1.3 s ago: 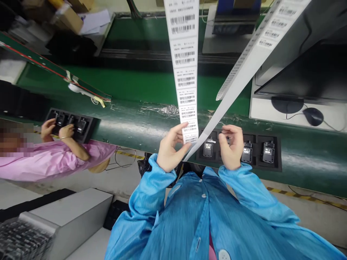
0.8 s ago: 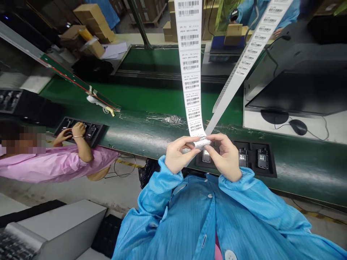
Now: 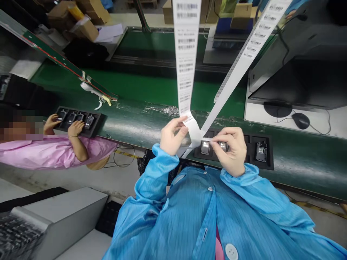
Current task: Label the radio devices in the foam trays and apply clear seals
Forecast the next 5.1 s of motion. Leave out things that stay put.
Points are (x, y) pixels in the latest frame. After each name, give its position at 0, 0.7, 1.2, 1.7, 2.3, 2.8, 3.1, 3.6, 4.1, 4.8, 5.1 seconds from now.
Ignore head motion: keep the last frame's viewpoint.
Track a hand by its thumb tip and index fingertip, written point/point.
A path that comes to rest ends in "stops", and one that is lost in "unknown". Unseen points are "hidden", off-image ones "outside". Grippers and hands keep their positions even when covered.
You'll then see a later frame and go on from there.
wide barcode label strip: (185, 72) (179, 116) stops
large barcode label: (208, 139) (207, 148) (205, 149) stops
left hand: (187, 127)/(187, 117) (197, 156)/(197, 154) (200, 154)/(199, 151) (201, 154)/(200, 152) (201, 154)/(200, 152) (201, 154)/(200, 152) (201, 155)/(199, 152) (205, 159)/(206, 151) (207, 161)/(208, 150) (206, 164)/(206, 152) (209, 145)/(212, 141)
right hand: (213, 142)/(213, 141) (210, 149)/(210, 149) (208, 149)/(208, 150) (208, 149)/(208, 150) (208, 149)/(208, 150) (207, 149)/(208, 150) (208, 149)/(208, 150) (209, 152)/(208, 148) (213, 160)/(208, 151) (227, 154)/(224, 146) (237, 126)/(235, 121)

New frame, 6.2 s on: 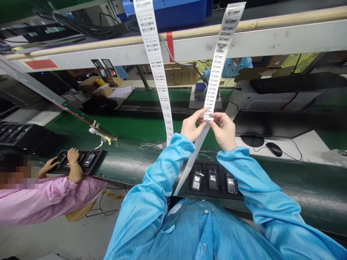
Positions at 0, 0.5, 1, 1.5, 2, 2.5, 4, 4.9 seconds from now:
wide barcode label strip: (159, 76) (159, 76) (159, 76) (159, 76) (159, 76) (167, 115) (169, 117) (159, 151)
narrow barcode label strip: (212, 92) (213, 95) (202, 120) (199, 125) stops
small barcode label: (208, 118) (212, 117) (226, 148) (214, 172) (214, 173) (214, 172) hidden (215, 172)
large barcode label: hidden hidden hidden hidden hidden hidden (175, 160) (216, 181)
left hand: (208, 124)/(209, 109) (213, 120)/(210, 117) (206, 131)/(201, 119) (184, 167)/(181, 158) (181, 168)/(178, 160) (167, 147)/(158, 137) (163, 149)/(173, 147) (212, 202)/(213, 196)
right hand: (209, 122)/(211, 116) (216, 120)/(215, 119) (227, 149)/(228, 150) (219, 172)/(219, 173) (216, 172)/(219, 174) (219, 172)/(221, 172) (187, 163)/(185, 162) (219, 181)/(219, 182)

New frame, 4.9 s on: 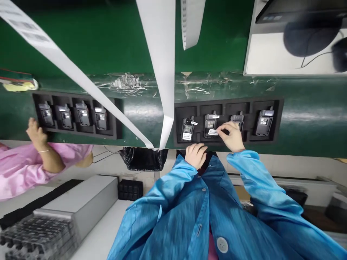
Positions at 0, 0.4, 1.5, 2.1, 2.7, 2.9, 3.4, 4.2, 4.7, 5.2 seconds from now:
left hand: (205, 154)/(206, 147) (205, 148)/(208, 138) (206, 148)/(207, 138) (206, 148)/(208, 138) (205, 148)/(208, 138) (205, 149)/(208, 138) (165, 106)/(154, 58) unknown
right hand: (218, 130)/(218, 131) (215, 130)/(214, 131) (214, 130)/(213, 131) (212, 131)/(213, 131) (210, 144)/(207, 132) (208, 144)/(210, 131) (223, 104)/(221, 92) unknown

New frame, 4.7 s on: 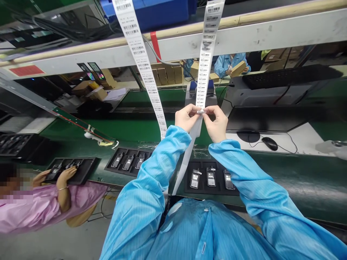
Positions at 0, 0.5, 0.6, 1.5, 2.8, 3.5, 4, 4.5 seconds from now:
wide barcode label strip: (147, 79) (147, 79) (147, 79) (147, 79) (158, 108) (155, 111) (159, 121) (172, 156)
narrow barcode label strip: (202, 94) (193, 107) (191, 114) (174, 142) stops
small barcode label: (201, 110) (224, 118) (225, 129) (228, 171) hidden hidden hidden (230, 171)
large barcode label: hidden hidden hidden hidden hidden (163, 145) (186, 150) (236, 174)
left hand: (201, 113)/(201, 112) (203, 122)/(197, 108) (202, 130)/(193, 116) (234, 206)/(234, 190) (167, 139)/(159, 122) (165, 147)/(164, 144) (169, 156)/(164, 138) (201, 178)/(200, 172)
right hand: (204, 113)/(204, 112) (229, 120)/(228, 121) (237, 134)/(238, 135) (232, 172)/(233, 173) (189, 144)/(189, 140) (168, 148)/(168, 146) (186, 151)/(187, 151) (242, 173)/(242, 175)

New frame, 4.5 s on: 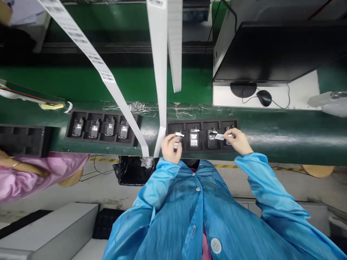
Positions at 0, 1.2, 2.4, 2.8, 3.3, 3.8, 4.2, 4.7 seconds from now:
large barcode label: (220, 136) (212, 143) stops
left hand: (179, 144)/(179, 137) (210, 157)/(211, 148) stops
right hand: (225, 135)/(226, 136) (215, 142)/(215, 143) (215, 142)/(214, 143) (215, 142)/(215, 143) (215, 142)/(214, 143) (215, 142)/(214, 143) (215, 143)/(213, 142) (218, 154)/(212, 144)

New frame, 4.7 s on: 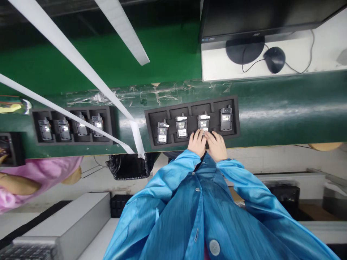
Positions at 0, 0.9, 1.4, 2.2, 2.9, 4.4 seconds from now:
narrow barcode label strip: (89, 74) (89, 74) (89, 74) hidden hidden (62, 72)
left hand: (204, 145)/(206, 136) (46, 138)/(30, 127) unknown
right hand: (211, 144)/(204, 132) (206, 139)/(202, 133) unknown

